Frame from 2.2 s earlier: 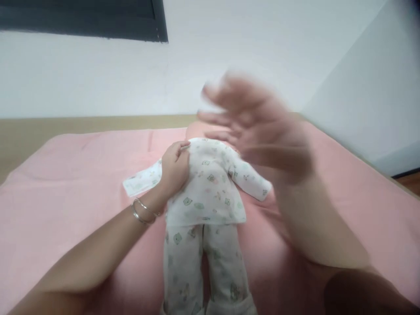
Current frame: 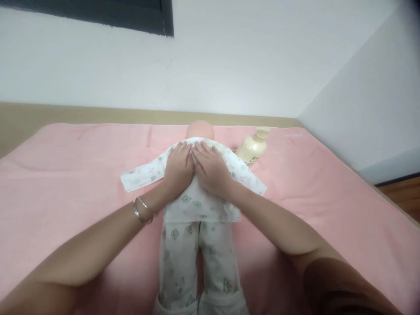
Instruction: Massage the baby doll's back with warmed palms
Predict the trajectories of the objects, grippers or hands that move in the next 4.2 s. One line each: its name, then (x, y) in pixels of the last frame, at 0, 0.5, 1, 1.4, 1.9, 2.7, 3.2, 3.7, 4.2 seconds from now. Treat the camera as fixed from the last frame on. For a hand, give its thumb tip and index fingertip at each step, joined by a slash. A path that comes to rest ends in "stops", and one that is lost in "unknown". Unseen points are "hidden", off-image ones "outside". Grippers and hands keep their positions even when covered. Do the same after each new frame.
left hand: (190, 155)/(196, 148) (190, 153)/(193, 144) (195, 161)/(197, 148) (190, 153)/(191, 144) (193, 155)/(194, 149) (196, 157)/(199, 155) (193, 152)/(194, 160) (192, 155)/(194, 162) (193, 153)/(197, 154)
right hand: (197, 161)/(192, 149) (197, 168)/(200, 153) (204, 154)/(207, 145) (202, 157)/(202, 148) (203, 153)/(206, 142) (205, 155)/(207, 144) (202, 161)/(203, 158) (203, 156)/(209, 153) (208, 157)/(206, 166)

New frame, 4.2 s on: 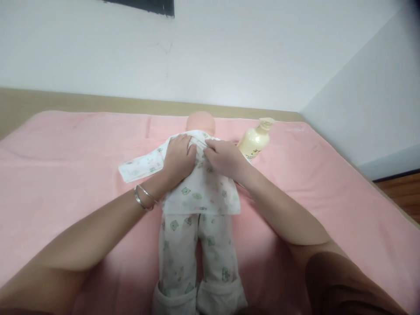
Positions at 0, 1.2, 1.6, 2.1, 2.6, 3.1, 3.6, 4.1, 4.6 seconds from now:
right hand: (208, 149)/(206, 158) (203, 149)/(205, 136) (203, 149)/(204, 136) (203, 149)/(204, 136) (203, 149)/(204, 136) (203, 149)/(204, 136) (203, 144)/(210, 137) (202, 148)/(208, 137) (201, 153)/(205, 143)

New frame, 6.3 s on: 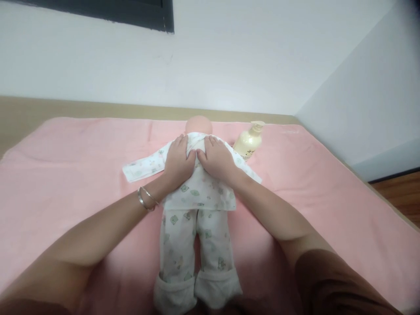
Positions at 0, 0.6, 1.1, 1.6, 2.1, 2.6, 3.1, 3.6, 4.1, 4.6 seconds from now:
left hand: (191, 151)/(187, 137) (193, 151)/(195, 144) (195, 155)/(198, 147) (192, 146)/(193, 152) (192, 146)/(195, 147) (190, 145)/(192, 149) (191, 148)/(193, 150) stops
right hand: (199, 149)/(205, 137) (200, 149)/(204, 143) (201, 146)/(205, 142) (199, 151)/(200, 150) (200, 147)/(205, 146) (199, 149)/(202, 150) (198, 147)/(204, 139) (198, 152)/(202, 155) (201, 145)/(204, 143) (200, 151)/(200, 147)

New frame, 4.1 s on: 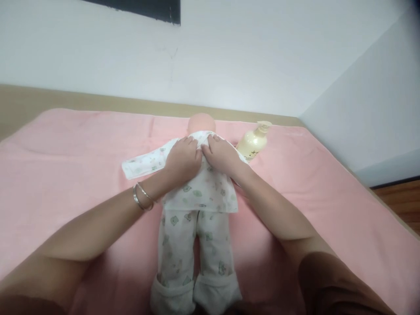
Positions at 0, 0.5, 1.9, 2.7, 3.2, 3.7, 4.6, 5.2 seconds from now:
left hand: (197, 148)/(198, 153) (198, 142)/(195, 152) (198, 147)/(200, 149) (195, 145)/(198, 142) (195, 145)/(198, 148) (195, 146)/(197, 150) (211, 114)/(220, 119) (236, 100)/(256, 115)
right hand: (205, 144)/(207, 141) (203, 150)/(203, 146) (204, 148)/(205, 148) (204, 147)/(199, 131) (202, 150)/(195, 140) (202, 150)/(197, 136) (251, 111)/(246, 91) (247, 108)/(243, 117)

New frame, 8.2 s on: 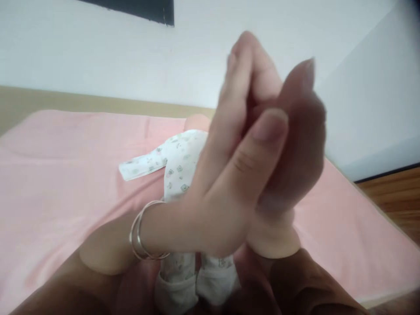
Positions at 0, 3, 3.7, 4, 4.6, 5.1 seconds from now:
baby doll in white patterned pajamas: (188, 180) (188, 180) (188, 180) (188, 180) (197, 186) (197, 187)

